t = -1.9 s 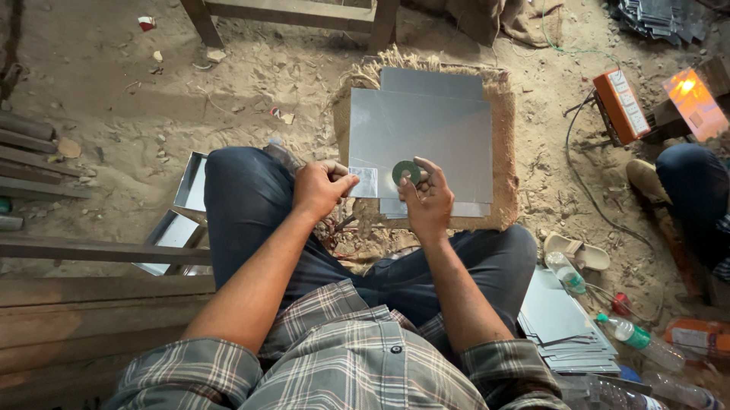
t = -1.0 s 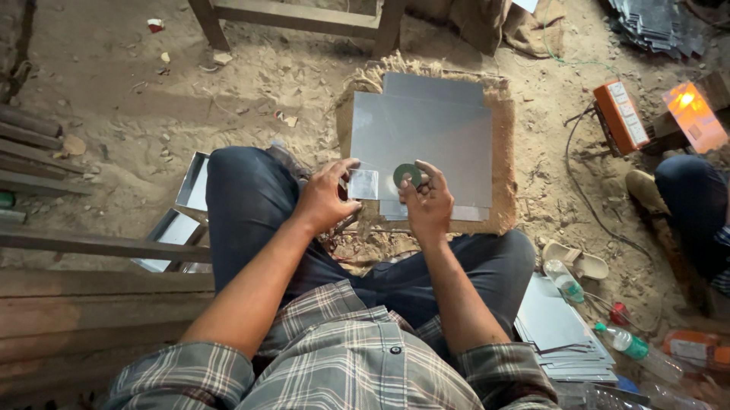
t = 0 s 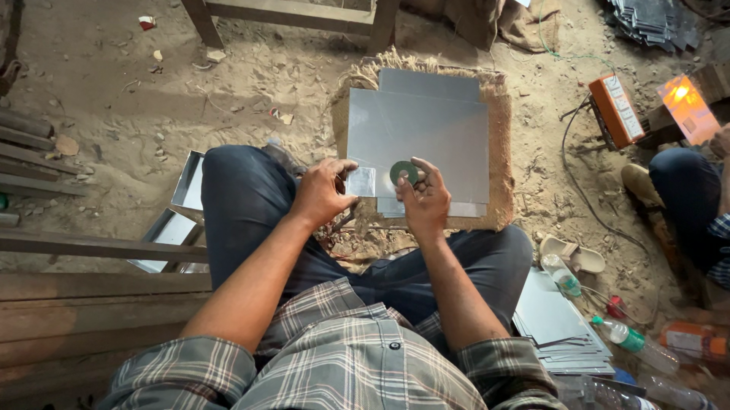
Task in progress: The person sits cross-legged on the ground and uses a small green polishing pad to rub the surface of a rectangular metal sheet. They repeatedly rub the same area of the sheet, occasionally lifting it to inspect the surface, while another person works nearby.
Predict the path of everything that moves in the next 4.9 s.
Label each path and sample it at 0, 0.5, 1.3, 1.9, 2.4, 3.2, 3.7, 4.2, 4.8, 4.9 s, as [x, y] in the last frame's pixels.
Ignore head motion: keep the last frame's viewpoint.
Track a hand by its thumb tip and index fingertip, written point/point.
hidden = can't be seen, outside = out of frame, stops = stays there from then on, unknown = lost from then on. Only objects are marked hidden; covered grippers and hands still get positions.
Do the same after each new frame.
green abrasive disc: [404, 174] [405, 173] [403, 173] [396, 174] [378, 178] [375, 165] [374, 174] [375, 191] [373, 159] [373, 170]
left hand: [356, 194]/[353, 166] [354, 196]/[343, 174] [354, 194]/[345, 179] [361, 178]/[348, 178] [356, 179]/[348, 181] [357, 175]/[350, 175] [357, 176]/[350, 178] [357, 179]/[349, 181] stops
right hand: [401, 178]/[414, 160] [402, 178]/[414, 160] [401, 177]/[413, 159] [392, 180]/[409, 158] [374, 179]/[380, 159] [373, 168]/[378, 149] [370, 175]/[376, 155] [372, 188]/[376, 174] [372, 167]/[378, 148] [369, 171]/[372, 159]

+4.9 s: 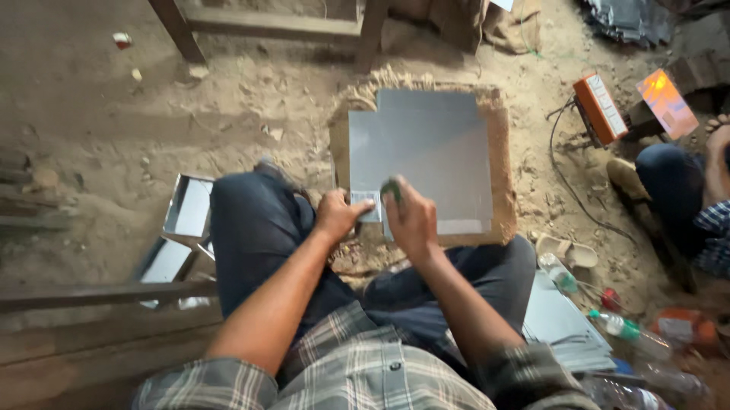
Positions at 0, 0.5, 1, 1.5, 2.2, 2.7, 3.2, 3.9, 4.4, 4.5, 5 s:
green abrasive disc: [390, 191] [391, 213] [401, 221] [386, 182] [356, 179] [362, 182] [379, 179] [355, 181] [372, 179] [395, 177] [408, 242]
left hand: [374, 203]/[363, 203] [372, 201]/[364, 202] [373, 203]/[362, 205] [373, 203]/[367, 203] [376, 203]/[365, 207] [376, 204]/[364, 210] [375, 204]/[363, 213] [375, 203]/[367, 210] [369, 201]/[363, 200] [360, 201]/[354, 206] [365, 188]/[364, 191]
right hand: [388, 193]/[389, 180] [387, 205]/[392, 188] [399, 221]/[399, 208] [382, 184]/[389, 175] [356, 181]/[359, 174] [360, 184]/[362, 179] [370, 182]/[375, 179] [354, 183]/[355, 178] [373, 182]/[377, 176] [394, 181]/[400, 175] [408, 240]/[405, 227]

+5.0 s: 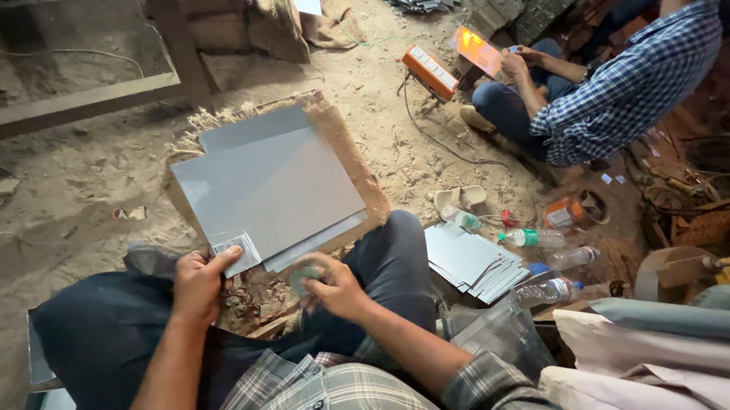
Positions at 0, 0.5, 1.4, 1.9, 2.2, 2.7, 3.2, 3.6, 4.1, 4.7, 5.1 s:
green abrasive disc: [306, 280] [313, 246] [326, 192] [333, 201] [330, 200] [318, 198] stops
small square metal template: [236, 255] [269, 279] [207, 247] [215, 247] [216, 249] [217, 248] [211, 243] stops
rectangular grey metal sheet: [268, 199] [293, 204] [255, 197] [265, 192] [265, 191] [266, 190] [272, 189] stops
left hand: [237, 248]/[239, 252] [270, 279]/[274, 283] [192, 242]/[193, 236] [211, 241]/[213, 241] [222, 247]/[212, 248] [219, 249]/[216, 250] [211, 247]/[205, 248] [208, 246]/[212, 249] [214, 245]/[216, 248] stops
right hand: [304, 279]/[297, 266] [319, 241]/[307, 242] [304, 199]/[317, 189] [319, 216]/[329, 193] [315, 216]/[327, 189] [292, 254]/[319, 188] [293, 259]/[318, 188] [293, 249]/[321, 187] [292, 257]/[319, 187] stops

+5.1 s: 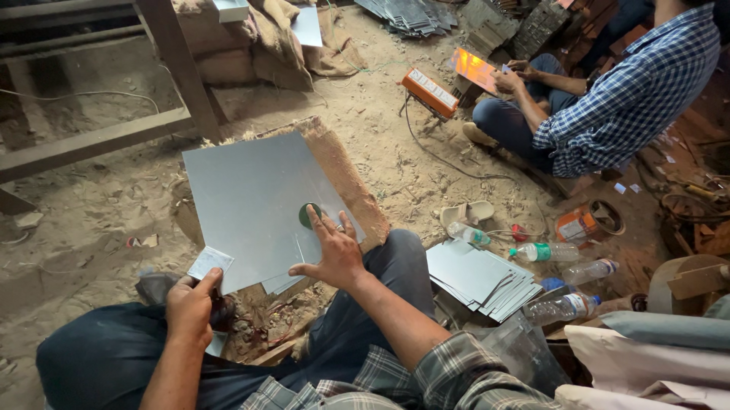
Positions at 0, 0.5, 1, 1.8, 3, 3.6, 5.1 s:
green abrasive disc: [310, 216] [311, 214] [312, 215] [318, 210] stops
small square metal template: [211, 266] [211, 268] [213, 269] [237, 266] [247, 267] stops
rectangular grey metal sheet: [266, 210] [258, 208] [260, 208] [271, 201] [277, 201] stops
left hand: [215, 269]/[216, 268] [217, 272]/[217, 274] [204, 273]/[200, 277] [229, 266]/[226, 271] [246, 278]/[213, 254] [251, 289]/[236, 258] [250, 290]/[212, 256]
right hand: [287, 275]/[312, 205] [288, 270]/[315, 203] [289, 271]/[315, 203] [295, 266]/[322, 198] [301, 270]/[329, 198] [301, 264]/[325, 193] [303, 261]/[325, 195]

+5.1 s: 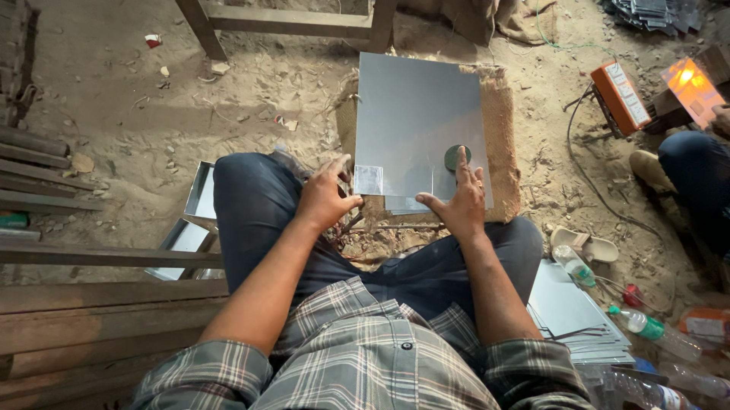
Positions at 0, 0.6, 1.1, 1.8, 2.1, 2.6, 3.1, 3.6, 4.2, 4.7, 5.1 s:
green abrasive disc: [457, 158] [456, 158] [456, 159] [456, 158] [456, 158] [454, 158] [462, 169] [398, 179] [381, 159] [382, 161] [384, 187]
rectangular grey metal sheet: [420, 128] [419, 127] [418, 127] [418, 127] [418, 127] [418, 127] [410, 130] [410, 125] [411, 121] [400, 121] [408, 122]
left hand: [361, 200]/[345, 155] [359, 197]/[351, 164] [361, 198]/[356, 161] [359, 197]/[355, 165] [359, 196]/[355, 165] [352, 195]/[348, 155] [362, 175]/[347, 185] [364, 179]/[342, 190] [364, 181]/[345, 188] [364, 179]/[351, 183] [364, 179]/[350, 182]
right hand: [413, 199]/[465, 149] [413, 199]/[463, 149] [412, 199]/[464, 149] [413, 199]/[463, 150] [412, 199]/[462, 149] [412, 198]/[463, 149] [442, 179]/[469, 158] [396, 177]/[405, 164] [377, 161]/[384, 140] [379, 163]/[386, 145] [379, 185]/[385, 167]

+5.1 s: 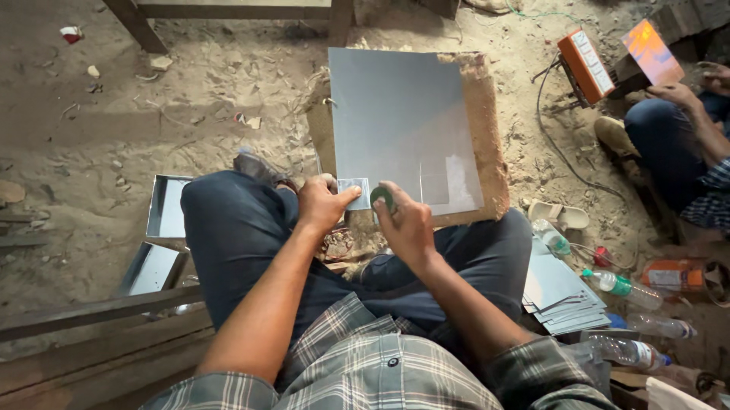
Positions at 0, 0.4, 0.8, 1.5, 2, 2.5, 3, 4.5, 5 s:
green abrasive disc: [382, 200] [380, 190] [381, 207] [380, 183] [378, 188] [377, 188] [377, 185] [382, 183] [509, 86]
small square metal template: [354, 194] [353, 193] [354, 192] [352, 194] [353, 196] [351, 198] [352, 199] [341, 195] [334, 189]
rectangular grey metal sheet: [398, 128] [398, 129] [399, 128] [399, 130] [398, 133] [398, 137] [398, 137] [382, 133] [383, 133]
left hand: [358, 190]/[342, 194] [357, 189]/[343, 194] [357, 188]/[345, 192] [357, 190]/[344, 195] [356, 192]/[343, 196] [357, 194]/[344, 199] [357, 195]/[343, 200] [347, 190]/[339, 195] [332, 182]/[328, 191]
right hand: [378, 199]/[382, 179] [375, 191]/[378, 168] [378, 205]/[379, 187] [377, 178]/[380, 163] [375, 184]/[378, 167] [376, 185]/[378, 171] [376, 182]/[378, 167] [380, 186]/[377, 172] [504, 91]/[511, 76]

